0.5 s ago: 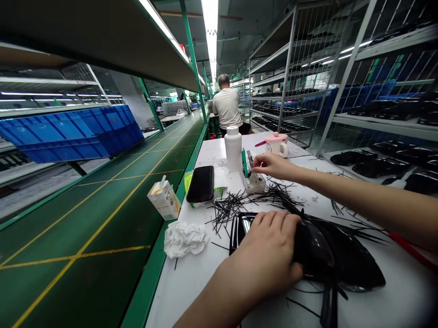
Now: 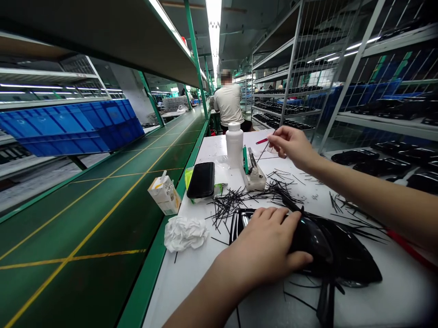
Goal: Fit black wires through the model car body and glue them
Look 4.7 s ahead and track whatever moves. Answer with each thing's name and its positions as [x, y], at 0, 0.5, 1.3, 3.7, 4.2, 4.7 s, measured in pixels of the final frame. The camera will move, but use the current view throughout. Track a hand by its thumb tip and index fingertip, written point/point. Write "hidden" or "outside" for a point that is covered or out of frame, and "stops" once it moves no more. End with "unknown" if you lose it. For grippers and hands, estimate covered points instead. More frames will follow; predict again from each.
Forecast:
black model car body: [309, 244] [308, 241] [300, 241] [283, 253] [281, 285] [343, 245]
black tweezers: [356, 229] [356, 229] [356, 229] [356, 229] [356, 229] [363, 216]
thin metal pick: [266, 149] [278, 175] [314, 250] hidden hidden hidden
left hand: [317, 261]/[302, 216] [299, 225]/[301, 216] [297, 226]/[302, 217] [249, 297]/[237, 227] unknown

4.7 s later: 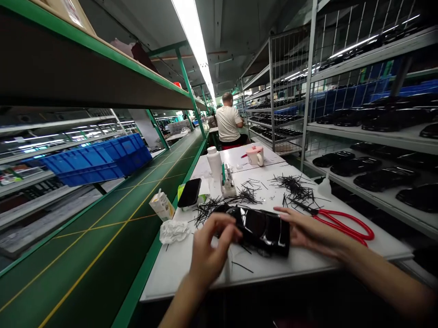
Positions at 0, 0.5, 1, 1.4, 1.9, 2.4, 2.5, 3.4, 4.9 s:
black model car body: [257, 228] [249, 221] [254, 223] [251, 219] [250, 218] [249, 219] [249, 220] [251, 219] [245, 219]
black tweezers: [284, 211] [289, 202] [295, 192] [282, 227] [307, 251] [287, 247] [281, 245] [279, 220] [274, 202]
left hand: [231, 226]/[235, 228] [227, 228]/[229, 202] [223, 238]/[232, 202] [238, 236]/[239, 197] [243, 235]/[241, 199] [245, 235]/[242, 198] [245, 236]/[242, 199] [239, 238]/[236, 203] [245, 231]/[254, 231]
right hand: [278, 217]/[273, 208] [288, 216]/[285, 218] [295, 195]/[298, 195] [289, 235]/[282, 230] [295, 248]/[286, 240] [295, 247]/[283, 240] [287, 244]/[277, 241] [282, 231]/[280, 229] [285, 214]/[294, 215]

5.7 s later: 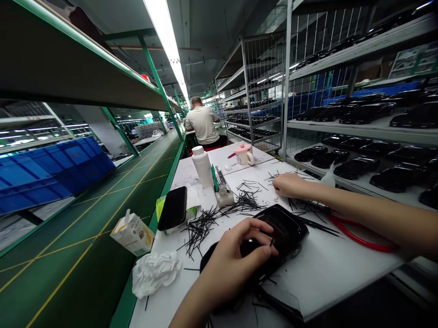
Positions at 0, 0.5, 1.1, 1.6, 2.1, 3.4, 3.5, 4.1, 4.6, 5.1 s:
black model car body: [264, 239] [258, 244] [252, 246] [252, 246] [252, 246] [252, 246] [252, 246] [252, 246] [252, 246] [261, 246]
thin black wire: hidden hidden [282, 238] [281, 242] [282, 246] [291, 260] [290, 257] [283, 255] [289, 249] [297, 242]
left hand: [275, 249]/[273, 234] [278, 254]/[276, 239] [281, 244]/[275, 235] [284, 248]/[280, 237] [284, 250]/[282, 240] [293, 265]/[293, 251] [291, 261]/[289, 247] [286, 262]/[273, 252] [286, 264]/[273, 252] [270, 262]/[274, 247]
right hand: [274, 193]/[275, 189] [272, 190]/[276, 190] [287, 239]/[287, 237] [288, 248]/[286, 243] [286, 251]/[290, 249] [288, 264]/[290, 256] [288, 262]/[289, 253] [290, 251]/[289, 262] [295, 247]/[300, 253] [302, 250]/[304, 251]

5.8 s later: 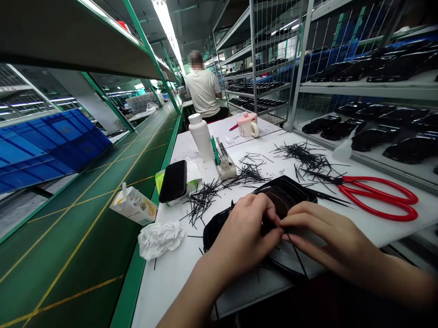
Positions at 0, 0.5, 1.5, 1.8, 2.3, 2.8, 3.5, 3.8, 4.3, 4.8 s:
black model car body: [267, 213] [268, 212] [268, 214] [267, 216] [268, 213] [272, 205] [271, 209] stops
thin black wire: [294, 249] [322, 262] [283, 247] [278, 246] [275, 245] [289, 246] [319, 219] [316, 219] [316, 217] hidden
left hand: [275, 232]/[272, 226] [258, 215]/[262, 212] [260, 215]/[267, 214] [260, 216]/[267, 215] [264, 222]/[273, 223] [273, 238]/[288, 243] [274, 225]/[283, 223] [288, 234]/[289, 228] [289, 232]/[281, 227] [275, 217]/[268, 217]
right hand: [292, 233]/[282, 230] [302, 246]/[296, 249] [283, 250]/[271, 248] [282, 251]/[269, 248] [282, 250]/[274, 257] [291, 256]/[294, 272] [301, 226]/[294, 238] [301, 228]/[294, 239] [298, 225]/[291, 239] [363, 188]/[350, 178]

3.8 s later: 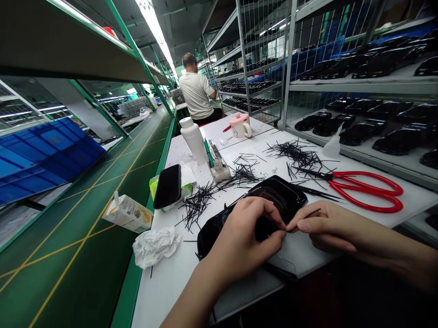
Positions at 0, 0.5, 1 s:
left hand: [280, 234]/[280, 228] [280, 232]/[272, 228] [267, 218]/[259, 218]
right hand: [292, 227]/[287, 238] [289, 225]/[284, 238] [352, 182]/[340, 174]

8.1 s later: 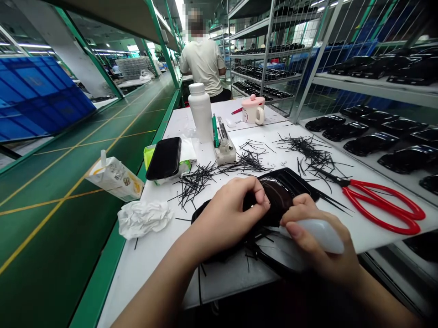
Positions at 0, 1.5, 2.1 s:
black model car body: [264, 202] [266, 207] [273, 194]
white glue squeeze bottle: [318, 235] [417, 164] [356, 155]
left hand: [268, 204]/[259, 208] [265, 200]/[257, 206] [278, 203]/[267, 211]
right hand: [287, 225]/[288, 235] [374, 162]/[371, 140] [345, 164]/[356, 151]

